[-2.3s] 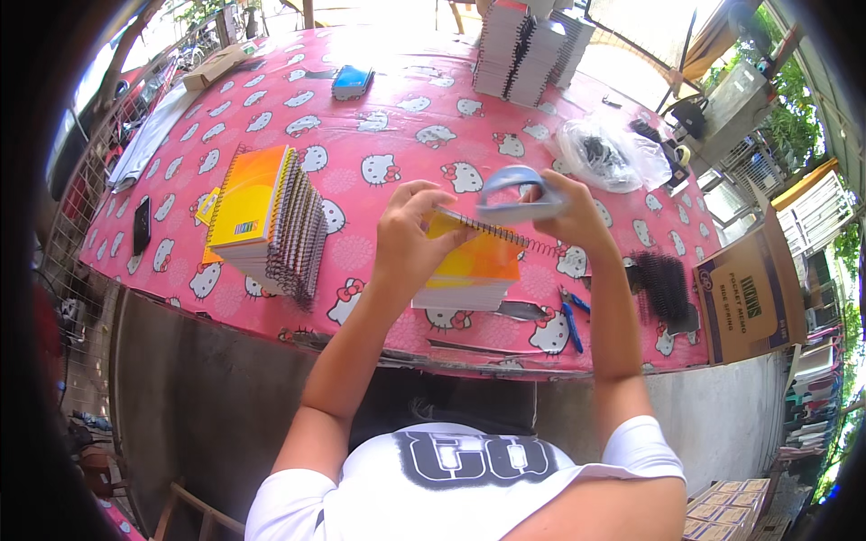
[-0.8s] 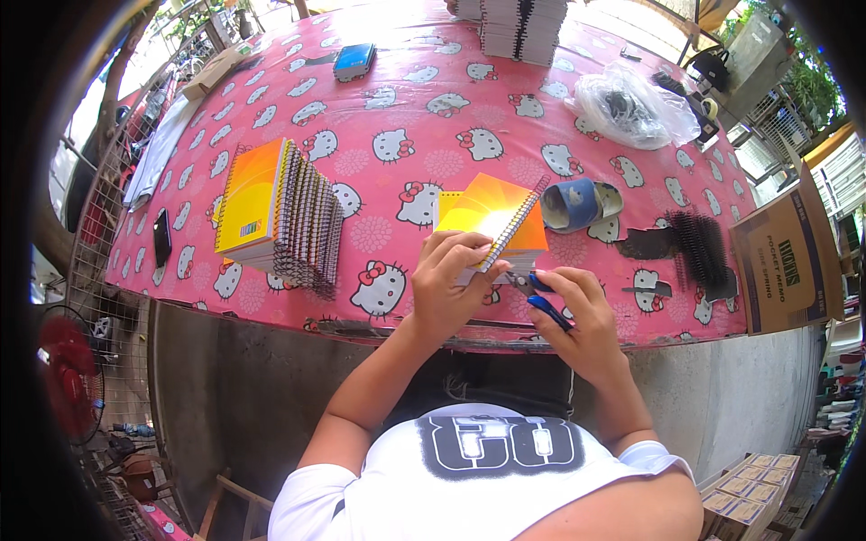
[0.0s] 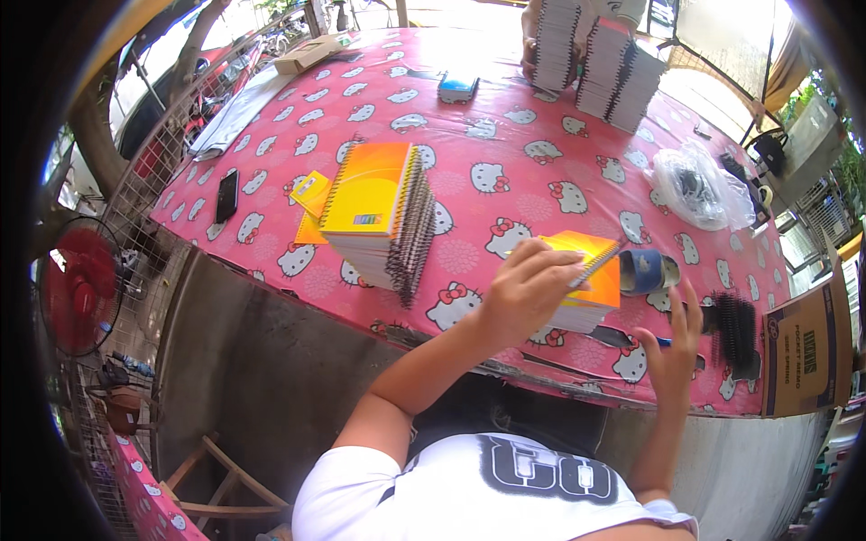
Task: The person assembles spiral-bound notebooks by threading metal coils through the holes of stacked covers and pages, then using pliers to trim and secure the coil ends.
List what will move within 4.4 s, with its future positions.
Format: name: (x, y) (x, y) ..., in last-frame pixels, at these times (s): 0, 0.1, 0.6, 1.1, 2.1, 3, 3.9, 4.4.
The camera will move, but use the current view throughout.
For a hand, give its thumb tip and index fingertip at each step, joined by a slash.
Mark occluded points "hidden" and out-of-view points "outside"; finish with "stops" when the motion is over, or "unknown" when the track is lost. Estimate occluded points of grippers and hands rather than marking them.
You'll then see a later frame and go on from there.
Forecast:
yellow-orange notebook: (579, 260) (573, 275) (364, 191) (373, 182) stops
yellow-orange notebook: (598, 285) (598, 285) (598, 285) (598, 285) (598, 285) (598, 285) (571, 260) (554, 263)
metal spiral coil: (595, 265) (566, 254) (397, 199) (403, 188) stops
left hand: (577, 283)/(583, 269) (572, 303)/(581, 281) (329, 206)/(331, 195) (293, 226)/(295, 200) (440, 386)/(443, 332) (497, 282)/(501, 265) (540, 255)/(557, 218) (575, 263)/(571, 256)
right hand: (644, 324)/(664, 295) (578, 310)/(575, 275) (399, 149)/(401, 139) (447, 150)/(451, 146) (545, 298)/(529, 285) (544, 298)/(527, 288) (593, 278)/(608, 254) (645, 275)/(650, 271)

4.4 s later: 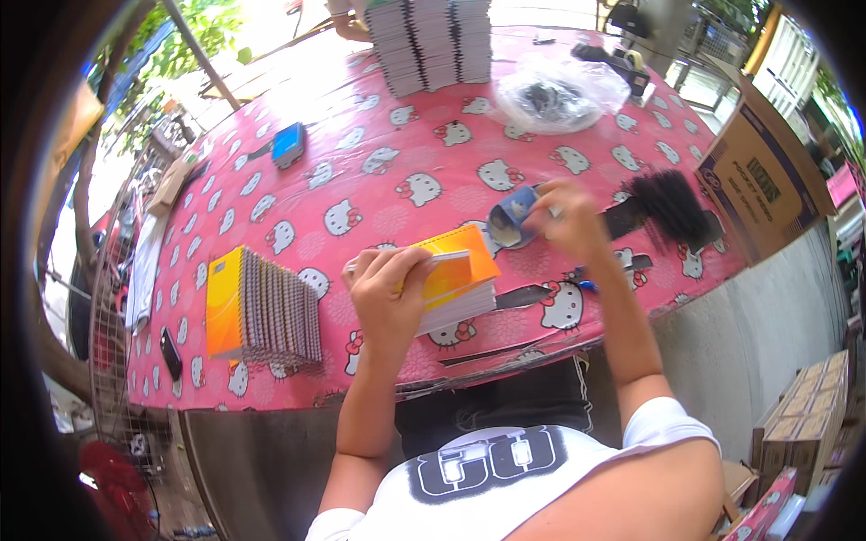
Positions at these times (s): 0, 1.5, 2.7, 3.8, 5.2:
blue slide sandal: (516, 216) (516, 216) (557, 166) (524, 207) (508, 217)
blue-handled pliers: (585, 281) (585, 281) (585, 281) (585, 281) (466, 317)
yellow-orange notebook: (426, 265) (451, 255) (445, 251) (446, 255) (409, 257)
metal spiral coil: hidden (490, 246) (514, 247) (442, 231) (407, 243)
left hand: (430, 261)/(424, 257) (462, 260)/(452, 250) (470, 258)/(448, 232) (400, 253)/(392, 243) (369, 300)/(350, 312)
right hand: (534, 218)/(537, 211) (479, 252)/(486, 232) (541, 194)/(539, 183) (545, 233)/(545, 192) (491, 316)/(479, 291)

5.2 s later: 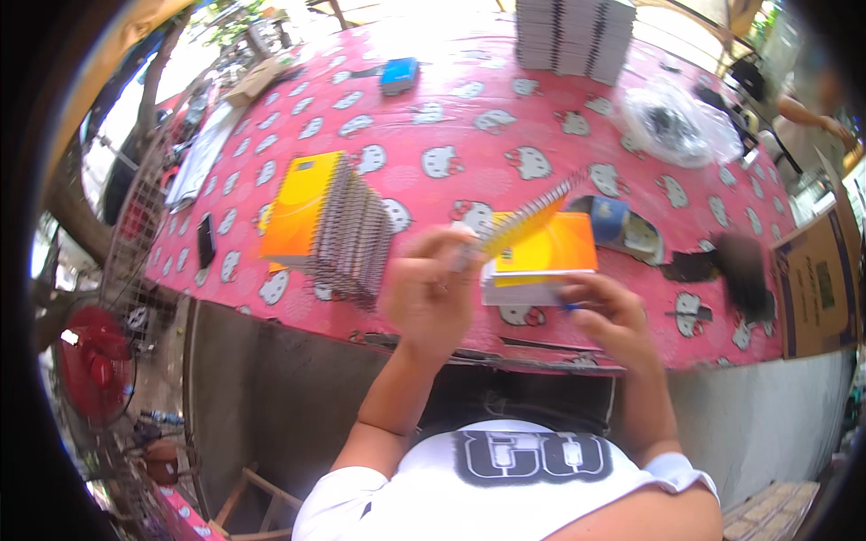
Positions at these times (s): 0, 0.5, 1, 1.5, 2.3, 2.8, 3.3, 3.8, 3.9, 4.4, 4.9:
blue-handled pliers: (570, 304) (651, 299) (662, 315) stops
yellow-orange notebook: (522, 225) (304, 200) stops
yellow-orange notebook: (547, 249) (547, 249) (569, 233) (544, 242) (554, 248) (545, 242) (545, 244) stops
metal spiral coil: (528, 210) (274, 202) stops
metal spiral coil: hidden hidden hidden hidden (728, 261) (648, 246) (628, 260) (632, 259) (632, 258) (633, 258) (615, 258)
left hand: (471, 254)/(449, 259) (265, 224)/(257, 226) (364, 268)/(324, 225) (549, 247)/(546, 204) (568, 253)/(561, 238) (568, 255)/(556, 233) (571, 257)/(556, 239) (571, 257)/(558, 239) (574, 256)/(559, 238) (570, 257)/(560, 236) (567, 260)/(565, 243)
right hand: (573, 310)/(565, 281) (646, 301)/(665, 278) (596, 234)/(605, 221) (555, 257)/(574, 238) (723, 260)/(730, 260) (638, 251)/(636, 235) (623, 262)/(608, 243) (607, 255)/(605, 239) (605, 255)/(604, 239) (602, 258)/(599, 241) (592, 254)/(602, 246)

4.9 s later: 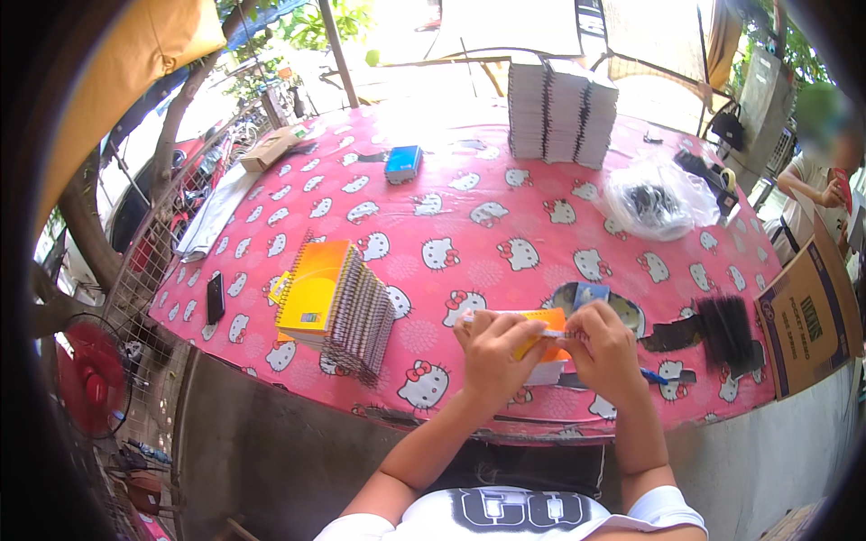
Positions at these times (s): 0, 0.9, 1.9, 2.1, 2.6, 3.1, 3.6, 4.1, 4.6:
blue slide sandal: (595, 302) (589, 302) (597, 277) (560, 273) (581, 302) stops
blue-handled pliers: (652, 376) (652, 376) (652, 376) (652, 376) (652, 376) (652, 376) (652, 376) (575, 400) (540, 405)
yellow-orange notebook: (521, 335) (526, 330) (528, 334) (522, 335) (495, 291) (512, 330) stops
metal spiral coil: (585, 338) (611, 345) (546, 320) (542, 318) (503, 297) (540, 338) stops
left hand: (544, 343)/(541, 328) (548, 339)/(543, 323) (503, 313)/(494, 288) (488, 316)/(481, 284) (498, 329)/(474, 324) (516, 386)/(528, 369) stops
right hand: (564, 336)/(573, 328) (606, 320)/(620, 297) (579, 297)/(574, 274) (577, 285)/(571, 263) (652, 447)/(657, 447) (605, 528)/(605, 530) (651, 450)/(663, 435) (572, 414)/(583, 387) (548, 405)/(533, 406)

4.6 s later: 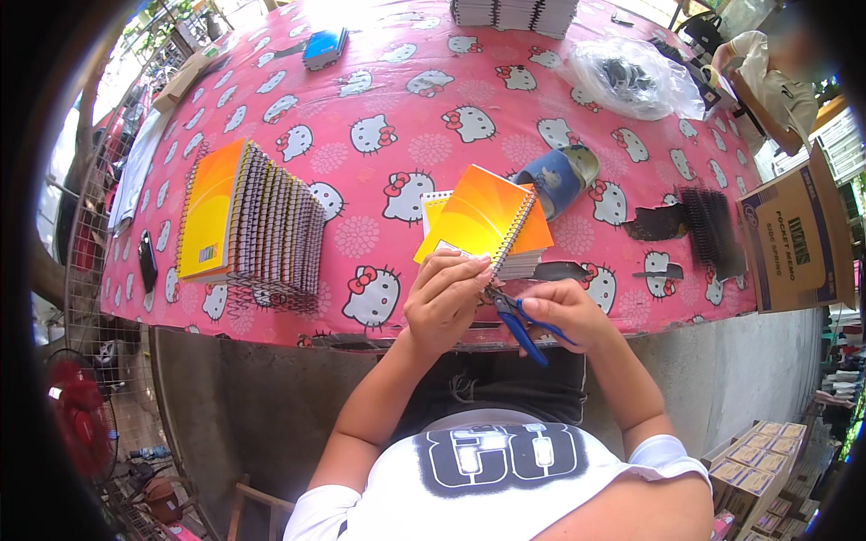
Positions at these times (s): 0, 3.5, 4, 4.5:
blue-handled pliers: (521, 321) (630, 275) stops
yellow-orange notebook: (475, 220) (202, 213) stops
metal spiral coil: (513, 231) (224, 212) stops

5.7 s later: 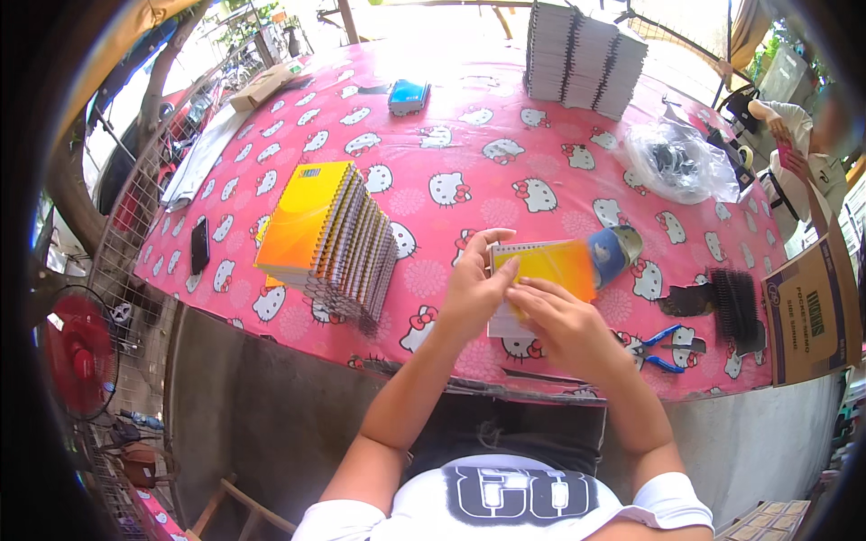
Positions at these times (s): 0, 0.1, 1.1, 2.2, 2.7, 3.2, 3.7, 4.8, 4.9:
blue slide sandal: (612, 253) (612, 253) (612, 253) (612, 253) (612, 253) (617, 257) (639, 248) (584, 220) (614, 227)
yellow-orange notebook: (544, 273) (545, 275) (562, 272) (553, 277) (549, 284) (558, 285) (567, 282) (556, 290) (568, 291)
metal spiral coil: hidden hidden (718, 289) (620, 295) (611, 295) (627, 301) (625, 299) (573, 267) (580, 266)
left hand: (507, 255)/(509, 240) (517, 257)/(512, 234) (570, 282)/(568, 267) (569, 288)/(568, 271) (563, 290)/(560, 271) (573, 296)/(570, 282) (575, 288)/(571, 269) (519, 267)/(516, 239) (522, 268)/(521, 240)
right hand: (562, 287)/(557, 263) (552, 304)/(546, 282) (710, 290)/(719, 288) (596, 296)/(599, 282) (585, 289)/(593, 277) (635, 254)/(634, 227) (639, 261)/(641, 239) (607, 231)/(611, 216) (630, 244)/(636, 232)

